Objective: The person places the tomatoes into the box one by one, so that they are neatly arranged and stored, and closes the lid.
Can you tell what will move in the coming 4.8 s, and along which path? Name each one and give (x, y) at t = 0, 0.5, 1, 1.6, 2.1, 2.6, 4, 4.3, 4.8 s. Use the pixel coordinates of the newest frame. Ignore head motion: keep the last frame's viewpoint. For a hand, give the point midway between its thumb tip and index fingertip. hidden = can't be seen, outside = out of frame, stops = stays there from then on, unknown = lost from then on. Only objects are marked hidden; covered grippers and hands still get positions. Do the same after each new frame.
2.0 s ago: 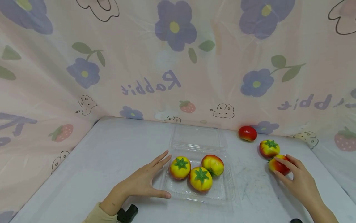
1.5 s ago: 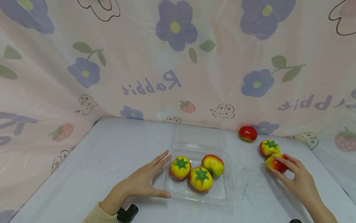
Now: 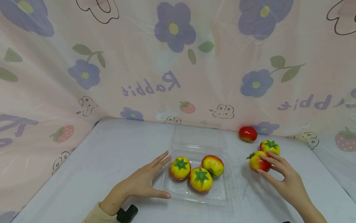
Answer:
yellow-red tomato with green stem: (260, 162) (251, 161) (246, 162) (239, 166) (235, 170) (231, 173) (219, 187) stops
right hand: (263, 164) (255, 165) (250, 166) (244, 170) (240, 174) (235, 176) (224, 190) (225, 188) (232, 178)

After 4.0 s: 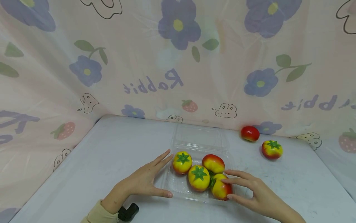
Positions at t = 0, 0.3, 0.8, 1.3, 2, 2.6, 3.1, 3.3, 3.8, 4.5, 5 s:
right hand: (226, 191) (228, 188) (235, 179) (242, 169) (256, 161) (264, 158) (270, 154) (269, 152) (270, 150) stops

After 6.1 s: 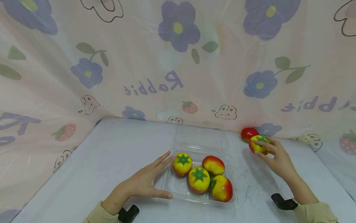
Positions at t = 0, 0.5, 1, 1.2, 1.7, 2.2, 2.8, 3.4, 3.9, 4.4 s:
yellow-red tomato with green stem: (259, 145) (253, 144) (246, 145) (242, 145) (232, 147) (227, 148) (218, 150) (209, 152) (203, 159) (202, 160)
right hand: (258, 148) (252, 149) (245, 150) (241, 151) (232, 153) (226, 155) (216, 159) (207, 159) (200, 166) (200, 160)

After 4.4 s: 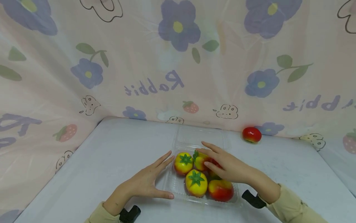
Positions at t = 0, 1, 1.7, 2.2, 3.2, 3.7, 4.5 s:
right hand: (201, 160) (207, 165) (223, 153) (233, 146) (243, 141) (246, 139) (249, 136)

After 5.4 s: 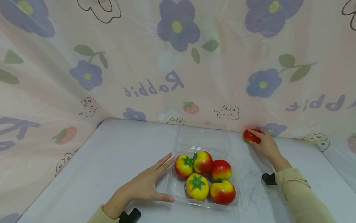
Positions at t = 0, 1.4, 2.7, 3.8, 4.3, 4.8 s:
red tomato: (253, 136) (245, 138) (232, 141) (214, 150) (205, 155) (197, 160)
right hand: (252, 137) (246, 140) (233, 144) (216, 158) (206, 164) (199, 169)

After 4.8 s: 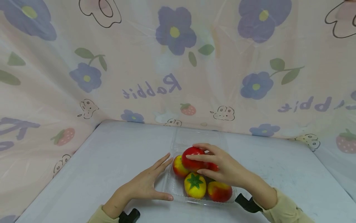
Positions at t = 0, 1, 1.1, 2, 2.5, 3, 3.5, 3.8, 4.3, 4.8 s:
red tomato: (194, 159) (183, 174) (180, 176) (180, 184) stops
right hand: (196, 167) (184, 184) (184, 185) (185, 192) (193, 186) (205, 174) (213, 170) (219, 165) (227, 156) (228, 152)

